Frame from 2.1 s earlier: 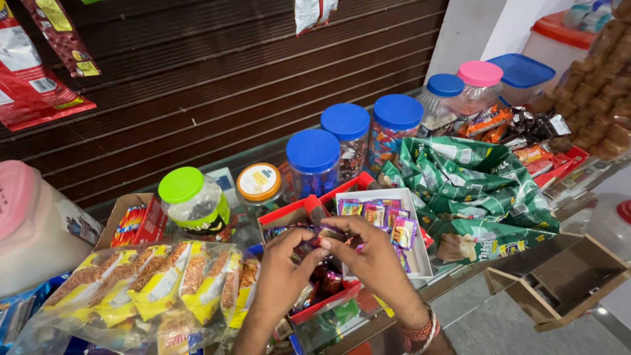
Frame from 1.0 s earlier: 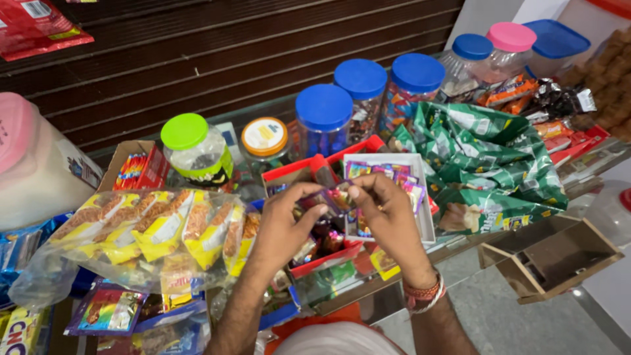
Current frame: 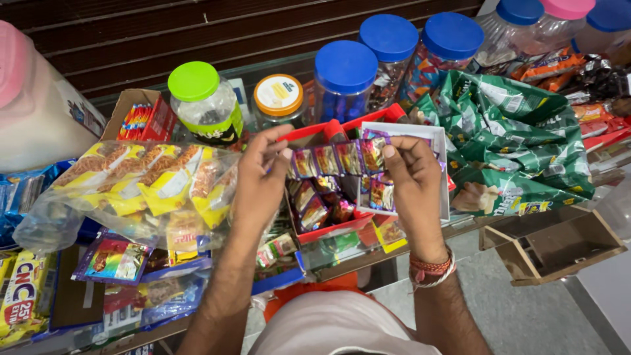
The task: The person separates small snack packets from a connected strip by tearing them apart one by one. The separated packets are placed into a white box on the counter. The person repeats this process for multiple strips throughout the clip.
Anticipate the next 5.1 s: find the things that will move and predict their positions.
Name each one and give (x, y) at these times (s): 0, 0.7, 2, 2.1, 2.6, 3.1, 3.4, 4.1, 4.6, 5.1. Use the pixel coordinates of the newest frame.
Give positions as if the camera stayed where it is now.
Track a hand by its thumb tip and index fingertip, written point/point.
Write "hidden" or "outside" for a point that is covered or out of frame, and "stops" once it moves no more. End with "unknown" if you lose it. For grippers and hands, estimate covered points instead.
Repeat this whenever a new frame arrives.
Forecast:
strip of small purple snack packets: (335, 159) (330, 164) (310, 174) (305, 173) (293, 139) (297, 131) (295, 110) (312, 110) (298, 122) (297, 119)
left hand: (290, 152)/(289, 127) (308, 177)/(289, 139) (278, 178)/(265, 136) (268, 169)/(253, 130) (243, 98)/(230, 63) (252, 96)/(242, 58) (235, 72)/(227, 31) (297, 126)/(294, 99) (319, 141)/(313, 111) (307, 135)/(297, 107)
right hand: (388, 149)/(385, 145) (376, 157)/(380, 146) (349, 189)/(361, 150) (344, 188)/(357, 151) (297, 220)/(331, 136) (288, 201)/(320, 124) (293, 173)/(324, 100) (311, 152)/(346, 94) (310, 166)/(337, 109) (309, 175)/(348, 108)

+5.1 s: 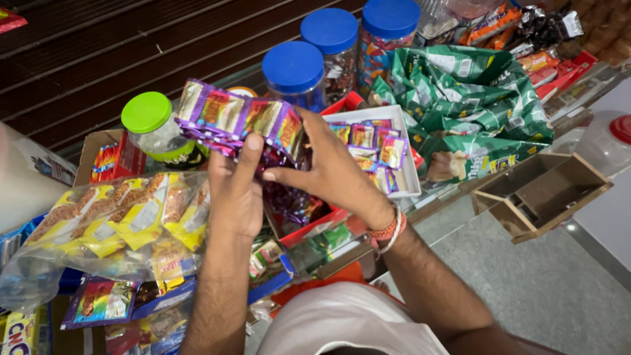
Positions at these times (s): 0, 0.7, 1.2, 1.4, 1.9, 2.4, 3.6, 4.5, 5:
strip of small purple snack packets: (243, 126) (253, 137) (274, 147) (279, 153) (304, 166) (298, 161) (279, 161) (298, 178) (286, 169)
left hand: (253, 140)/(242, 115) (241, 139)/(236, 120) (241, 143)/(226, 124) (245, 145)/(213, 114) (284, 170)/(286, 115) (263, 146)/(260, 128) (226, 131)/(241, 114) (272, 197)/(267, 173) (255, 161)/(241, 136)
right hand: (267, 178)/(291, 104) (274, 184)/(294, 111) (291, 161)/(312, 110) (292, 161)/(313, 111) (288, 173)/(296, 115) (293, 179)/(304, 107) (292, 177)/(292, 159) (320, 143)/(317, 122) (320, 130)/(314, 118)

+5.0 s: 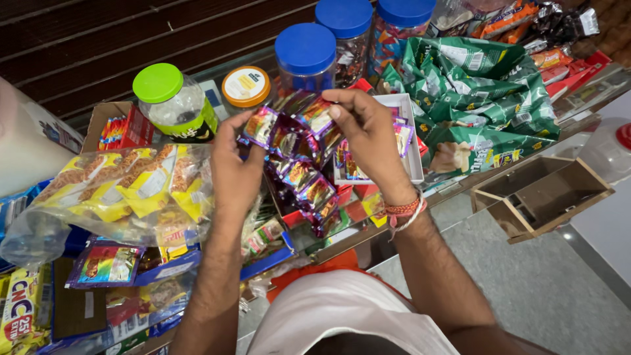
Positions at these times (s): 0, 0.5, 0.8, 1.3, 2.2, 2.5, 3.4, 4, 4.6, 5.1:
strip of small purple snack packets: (294, 148) (278, 139) (264, 113) (242, 84) (246, 62) (268, 82) (306, 154) (290, 170) (269, 154) (248, 171)
strip of larger rainbow-coloured packets: (107, 264) (107, 264) (107, 264) (107, 264) (107, 264) (107, 264) (107, 264) (107, 264) (107, 264) (91, 266)
left hand: (263, 139)/(251, 112) (246, 130)/(240, 112) (220, 83)/(229, 65) (208, 24)/outside outside (218, 27)/(188, 4) (286, 157)/(292, 127) (285, 192)/(286, 151) (238, 195)/(219, 157) (78, 280)/(23, 284)
right hand: (332, 110)/(326, 97) (286, 128)/(287, 93) (275, 91)/(287, 36) (283, 84)/(294, 24) (306, 125)/(309, 76) (307, 133)/(306, 122) (300, 177)/(322, 118) (301, 184)/(299, 145) (280, 192)/(274, 152) (260, 194)/(256, 141)

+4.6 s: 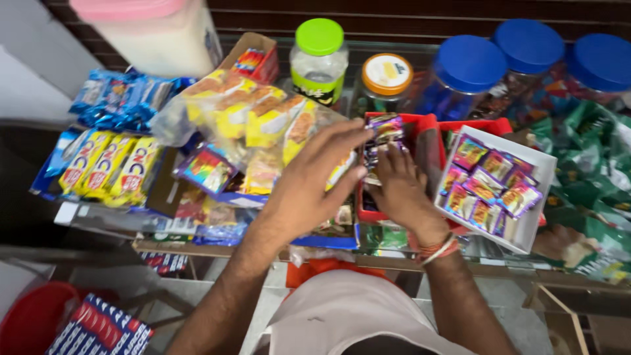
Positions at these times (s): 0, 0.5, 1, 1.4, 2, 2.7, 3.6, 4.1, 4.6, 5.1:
strip of small purple snack packets: (383, 148) (371, 157) (373, 158) (376, 159) (388, 197) (408, 172) (483, 211) stops
strip of larger rainbow-coloured packets: (207, 169) (199, 171) (190, 176) (123, 196) (422, 162) (508, 172) (441, 167) (434, 157) (444, 159) (448, 166)
left hand: (360, 175)/(366, 134) (189, 178)/(156, 161) (170, 173)/(162, 165) (83, 202)/(65, 179) (396, 150)/(395, 125) (413, 193)/(403, 146) (432, 123)/(435, 131) (449, 148)/(432, 103) (456, 154)/(446, 105) (450, 143)/(439, 105)
right hand: (367, 187)/(380, 148) (360, 181)/(379, 132) (359, 184)/(379, 135) (379, 167)/(400, 126) (474, 146)/(471, 126) (574, 176)/(569, 160) (448, 190)/(480, 170) (452, 195)/(476, 147) (473, 189)/(503, 150) (495, 183)/(551, 146)

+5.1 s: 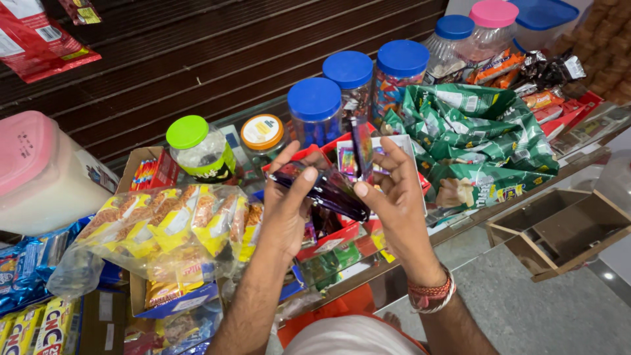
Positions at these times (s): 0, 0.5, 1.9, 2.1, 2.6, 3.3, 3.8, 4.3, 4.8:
strip of larger rainbow-coloured packets: (327, 187) (329, 191) (300, 168) (314, 173) (361, 169) (385, 165) (361, 174) (352, 177) (355, 185)
left hand: (310, 173)/(297, 146) (265, 163)/(259, 146) (334, 202)/(295, 116) (344, 215)/(311, 125) (330, 213)/(314, 135) (369, 203)/(343, 134) (354, 176)/(349, 150) (353, 182)/(340, 157) (358, 184)/(342, 179)
right hand: (358, 187)/(382, 142) (459, 164)/(405, 145) (345, 188)/(347, 153) (343, 192)/(349, 156) (400, 163)/(392, 159) (402, 164)/(396, 151) (390, 162)/(377, 158) (368, 171)/(365, 160) (368, 166)/(360, 169)

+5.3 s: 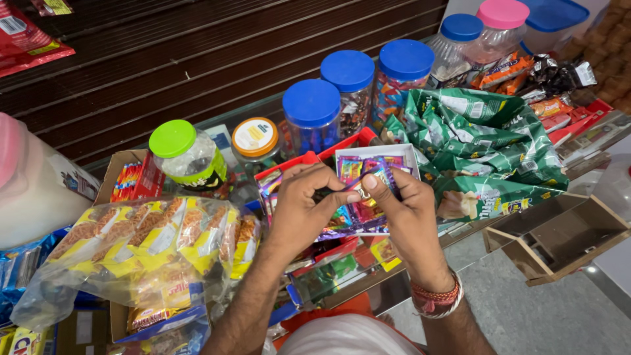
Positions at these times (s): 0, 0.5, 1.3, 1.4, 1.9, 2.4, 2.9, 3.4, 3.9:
strip of larger rainbow-coloured packets: (353, 200) (351, 202) (351, 203) (350, 202) (346, 203) (346, 196) (330, 190) (315, 200) (320, 198)
left hand: (356, 197)/(337, 194) (356, 195)/(338, 193) (350, 196)/(341, 189) (349, 195)/(341, 188) (343, 190)/(331, 190) (335, 200)/(322, 171) (316, 223)/(310, 172) (308, 231)/(298, 192) (313, 226)/(299, 191)
right hand: (369, 180)/(358, 181) (369, 178)/(359, 186) (371, 176)/(358, 174) (372, 175)/(358, 175) (370, 175)/(356, 176) (373, 170)/(363, 166) (370, 177)/(361, 160) (367, 177)/(362, 162) (371, 178)/(368, 162)

